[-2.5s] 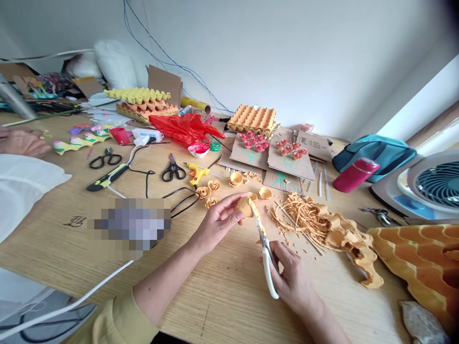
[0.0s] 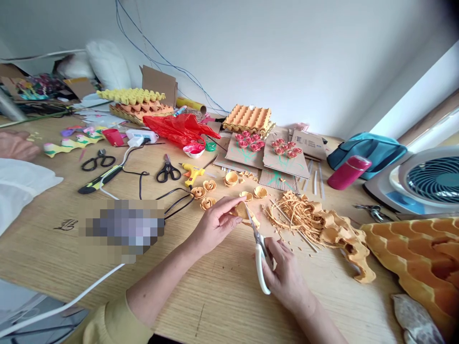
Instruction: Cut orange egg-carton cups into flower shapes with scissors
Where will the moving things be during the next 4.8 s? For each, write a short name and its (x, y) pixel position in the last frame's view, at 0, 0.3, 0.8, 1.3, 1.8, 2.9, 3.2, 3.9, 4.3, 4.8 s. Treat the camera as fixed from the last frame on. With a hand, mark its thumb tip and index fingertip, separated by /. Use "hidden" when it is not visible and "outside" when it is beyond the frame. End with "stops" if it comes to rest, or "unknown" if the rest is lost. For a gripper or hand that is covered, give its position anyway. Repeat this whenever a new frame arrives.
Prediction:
white-handled scissors: (259, 242) (259, 243) (259, 244) (259, 245) (286, 229) (268, 248) (309, 219) (320, 217) (323, 209) (326, 209)
orange egg-carton cup: (241, 209) (241, 209) (240, 208) (240, 208) (245, 210) (230, 198) (223, 193) (221, 205) (220, 222) (220, 223)
thin orange carton strip: hidden hidden hidden (243, 229) (259, 232) (257, 231) (279, 224) (279, 224) hidden hidden
left hand: (242, 218)/(249, 200) (241, 217)/(249, 199) (239, 216)/(244, 197) (239, 216)/(245, 200) (240, 216)/(247, 200) (232, 209)/(231, 191) (224, 202)/(224, 185) (220, 211)/(224, 200) (216, 227)/(222, 220) (216, 229)/(224, 221)
right hand: (257, 253)/(267, 264) (257, 254)/(267, 268) (256, 256)/(267, 269) (257, 255)/(266, 269) (280, 242)/(278, 248) (271, 259)/(280, 260) (306, 233)/(315, 239) (315, 231)/(321, 234) (318, 228)/(330, 226) (319, 225)/(322, 223)

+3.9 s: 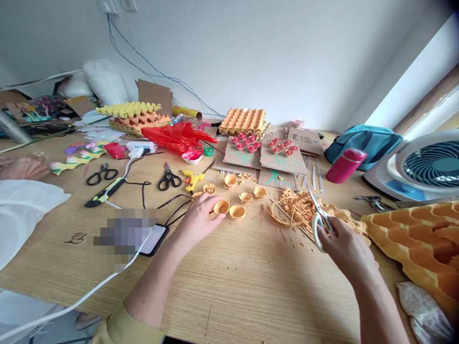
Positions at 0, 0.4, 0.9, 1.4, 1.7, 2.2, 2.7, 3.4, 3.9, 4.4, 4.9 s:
white-handled scissors: (319, 212) (322, 204) (324, 204) (311, 206) (285, 218) (275, 222) (280, 221) (280, 222) (281, 226) (287, 220) (273, 237)
orange egg-carton cup: (221, 207) (222, 223) stops
orange egg-carton cup: (237, 212) (237, 212) (237, 212) (237, 212) (237, 212) (239, 207) (224, 195) (264, 238) (263, 236) (261, 236) (244, 219)
left hand: (221, 213)/(224, 202) (219, 230)/(224, 222) (219, 231)/(226, 223) (221, 213)/(226, 210) (233, 218)/(239, 216) (232, 212)/(236, 214) (220, 201)/(218, 199) (257, 234)/(259, 235) (266, 247)/(263, 233) (263, 241)/(263, 230) (242, 220)/(247, 214)
right hand: (316, 226)/(322, 229) (318, 223)/(331, 220) (318, 220)/(322, 218) (307, 223)/(306, 219) (287, 230)/(287, 227) (278, 233)/(279, 234) (282, 229)/(277, 234) (268, 243)/(269, 232) (265, 247)/(269, 232) (274, 237)/(274, 228) (268, 247)/(276, 252)

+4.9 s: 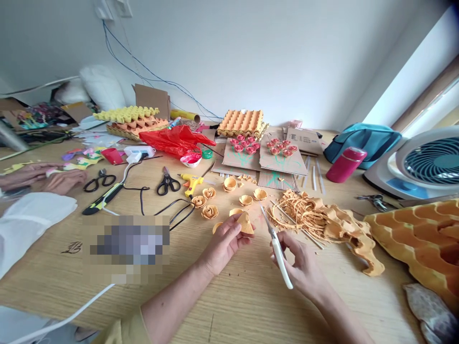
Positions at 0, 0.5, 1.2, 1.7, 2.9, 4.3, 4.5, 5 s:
white-handled scissors: (275, 241) (269, 243) (275, 234) (288, 224) (263, 244) stops
orange egg-carton cup: (245, 225) (237, 216) (249, 228) (261, 236) (244, 220) stops
left hand: (243, 224)/(248, 218) (230, 213)/(245, 221) (251, 237)/(245, 212) (262, 247)/(258, 224) (242, 223)/(245, 217) (245, 227)/(244, 212) (245, 229)/(246, 215) (244, 226)/(245, 210)
right hand: (270, 252)/(278, 257) (266, 256)/(272, 261) (268, 246)/(272, 249) (268, 244)/(274, 232) (261, 260)/(273, 263) (264, 257)/(273, 262) (264, 258)/(273, 263) (263, 260)/(276, 268)

